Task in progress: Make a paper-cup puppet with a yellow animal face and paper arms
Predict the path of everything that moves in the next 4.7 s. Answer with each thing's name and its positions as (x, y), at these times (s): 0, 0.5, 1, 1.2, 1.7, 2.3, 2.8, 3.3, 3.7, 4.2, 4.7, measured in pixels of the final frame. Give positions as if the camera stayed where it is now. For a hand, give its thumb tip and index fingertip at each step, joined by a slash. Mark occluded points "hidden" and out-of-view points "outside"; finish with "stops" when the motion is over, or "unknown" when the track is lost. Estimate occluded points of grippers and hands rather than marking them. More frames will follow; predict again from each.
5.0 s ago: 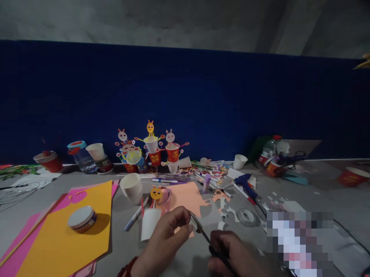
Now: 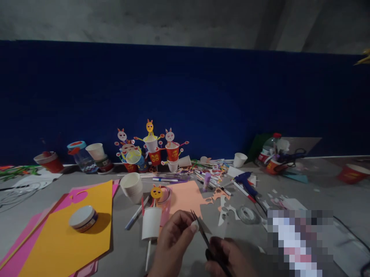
black-handled scissors: hidden (211, 244) (213, 244) (215, 245) (217, 244) (215, 240) (216, 239) (216, 238) (214, 235) (213, 232) (207, 229)
small white paper circle: (195, 226) (196, 226) (195, 226) (195, 226) (195, 225) (194, 222) (195, 221) (194, 221) (193, 219) (190, 228) (193, 237)
left hand: (196, 224)/(192, 232) (197, 223)/(192, 231) (199, 221)/(193, 228) (199, 224)/(192, 230) (198, 223)/(192, 228) (197, 221)/(191, 225) (197, 219)/(191, 222) (197, 220)/(191, 222) (195, 218)/(191, 221) (194, 226)/(188, 231) (194, 234)/(192, 241)

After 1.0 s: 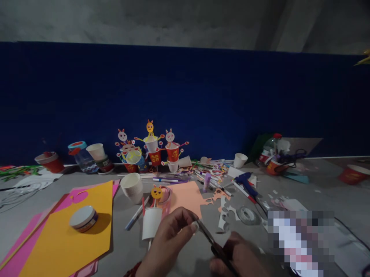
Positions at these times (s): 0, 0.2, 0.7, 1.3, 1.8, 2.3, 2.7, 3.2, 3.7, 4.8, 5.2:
black-handled scissors: (213, 245) (215, 245) (217, 245) (215, 241) (216, 239) (216, 238) (214, 236) (213, 232) (207, 230) (201, 224) (201, 224)
small white paper circle: (195, 226) (195, 226) (195, 226) (194, 222) (195, 222) (194, 221) (193, 220) (190, 229) (193, 237) (199, 246) (198, 243)
left hand: (199, 222)/(193, 229) (199, 224)/(191, 230) (198, 223)/(192, 229) (197, 221)/(191, 225) (197, 220)/(191, 223) (197, 221)/(191, 223) (195, 218)/(191, 221) (194, 226)/(188, 232) (194, 235)/(192, 242) (198, 253)/(199, 248) (189, 252)/(190, 248)
right hand: (213, 265)/(216, 253) (213, 265)/(214, 243) (212, 262)/(213, 236) (210, 259)/(209, 237) (210, 256)/(210, 237) (211, 257)/(210, 237) (208, 247)/(224, 242) (216, 243)/(220, 239) (216, 245)/(218, 238) (197, 246)/(204, 248) (198, 240)/(203, 246)

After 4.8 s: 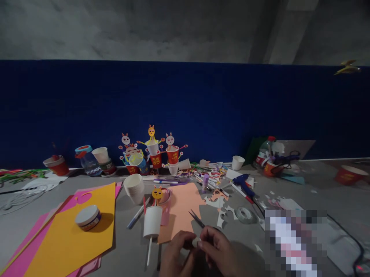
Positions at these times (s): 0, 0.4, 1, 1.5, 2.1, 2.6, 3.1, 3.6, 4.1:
small white paper circle: (197, 242) (197, 239) (198, 228) (196, 225) (198, 221) (198, 223) (197, 223) (191, 222) hidden
small white paper circle: (195, 243) (192, 245) (190, 237) (190, 230) (188, 227) hidden hidden hidden hidden
left hand: (197, 249)/(198, 244) (188, 249)/(189, 246) unknown
right hand: (195, 241)/(202, 245) (196, 236)/(201, 244) (196, 227)/(203, 233) (195, 225)/(201, 231) (199, 219)/(202, 225) (199, 222)/(201, 226) (201, 222)/(201, 226) (198, 223)/(194, 225) (189, 222)/(186, 226)

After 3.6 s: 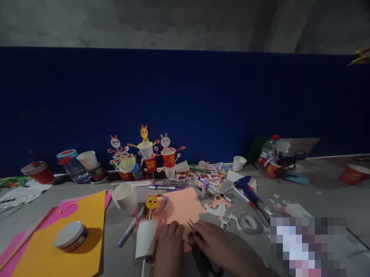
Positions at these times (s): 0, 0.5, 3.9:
left hand: (176, 239)/(185, 235) (175, 243)/(182, 244) (197, 263)/(197, 249)
right hand: (199, 236)/(194, 238) (189, 233)/(185, 237) (213, 257)/(207, 243)

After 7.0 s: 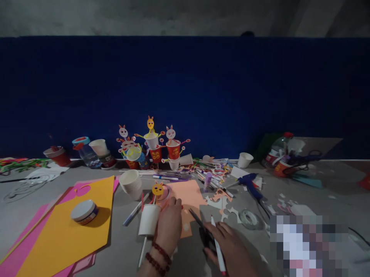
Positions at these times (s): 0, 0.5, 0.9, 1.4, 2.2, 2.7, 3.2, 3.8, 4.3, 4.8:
white marker with red end: (219, 250) (227, 246) (208, 227) (201, 229) (204, 217) (202, 221) stops
left hand: (175, 213)/(183, 210) (174, 246)/(186, 237) (178, 243)/(190, 231) (179, 243)/(188, 233) (178, 252)/(189, 233) (183, 255)/(191, 237) stops
right hand: (214, 247)/(203, 226) (216, 233)/(207, 217) (194, 224)/(194, 223) (190, 220)/(186, 214) (194, 221)/(196, 223) (193, 223)/(194, 227) (192, 224)/(193, 229) (191, 224)/(193, 229) (193, 225)/(196, 230) (195, 224)/(196, 228)

